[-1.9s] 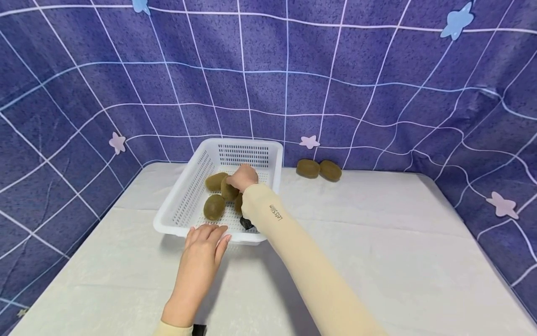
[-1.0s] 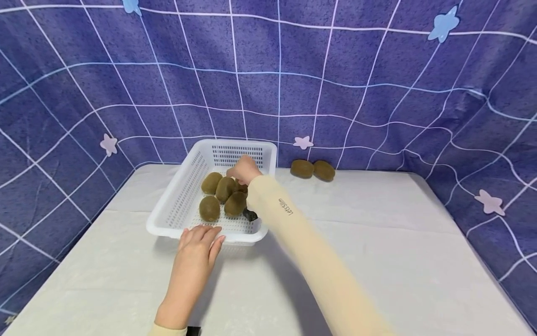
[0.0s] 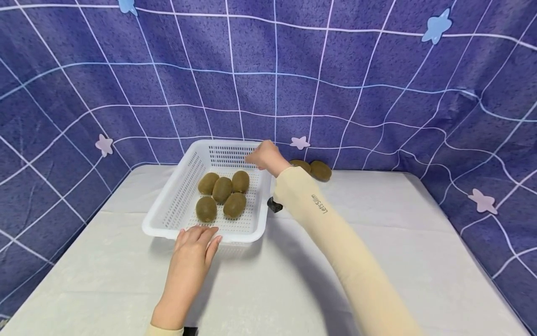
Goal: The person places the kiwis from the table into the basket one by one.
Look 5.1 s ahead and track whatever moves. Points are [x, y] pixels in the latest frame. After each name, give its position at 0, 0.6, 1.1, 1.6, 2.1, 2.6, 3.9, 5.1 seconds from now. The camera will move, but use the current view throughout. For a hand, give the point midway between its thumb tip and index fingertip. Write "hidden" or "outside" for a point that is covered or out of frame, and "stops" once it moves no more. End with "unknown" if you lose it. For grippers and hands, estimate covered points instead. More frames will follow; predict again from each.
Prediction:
brown kiwi: [321, 171] [321, 171] [321, 171] [321, 171] [321, 171] [317, 169] [320, 170] [313, 163]
right hand: [244, 161] [269, 152] [301, 151] [318, 156] [318, 165] [318, 169] [320, 169] [312, 163]

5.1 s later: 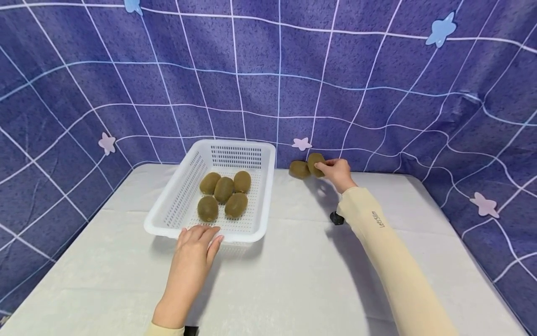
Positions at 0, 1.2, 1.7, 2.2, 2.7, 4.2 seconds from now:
brown kiwi: [316, 164] [284, 146] [269, 144] [249, 148] [229, 158] [222, 213]
right hand: [314, 164] [282, 145] [267, 144] [249, 146] [226, 160] [218, 207]

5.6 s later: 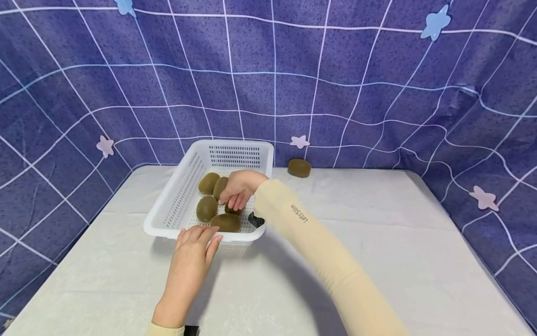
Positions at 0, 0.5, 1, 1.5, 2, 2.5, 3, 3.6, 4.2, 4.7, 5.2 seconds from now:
right hand: [217, 204] [218, 193] [233, 167] [262, 153] [286, 151] [300, 156] [300, 162] [298, 166] [292, 166] stops

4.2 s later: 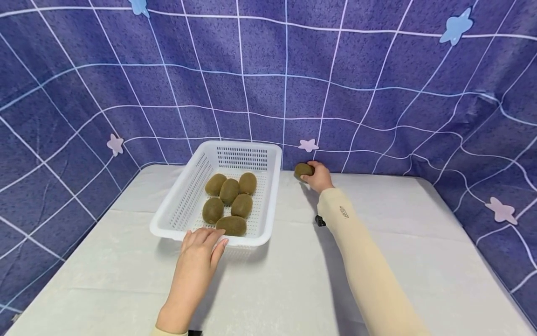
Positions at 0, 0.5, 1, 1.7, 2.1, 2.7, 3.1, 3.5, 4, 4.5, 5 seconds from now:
brown kiwi: [305, 172] [304, 172] [304, 170] [303, 166] [301, 160] [292, 153] [281, 147] [268, 143] [257, 149] [256, 162] [255, 171]
right hand: [300, 169] [300, 171] [300, 168] [298, 165] [296, 159] [287, 151] [278, 144] [265, 142] [255, 145] [252, 157] [248, 163]

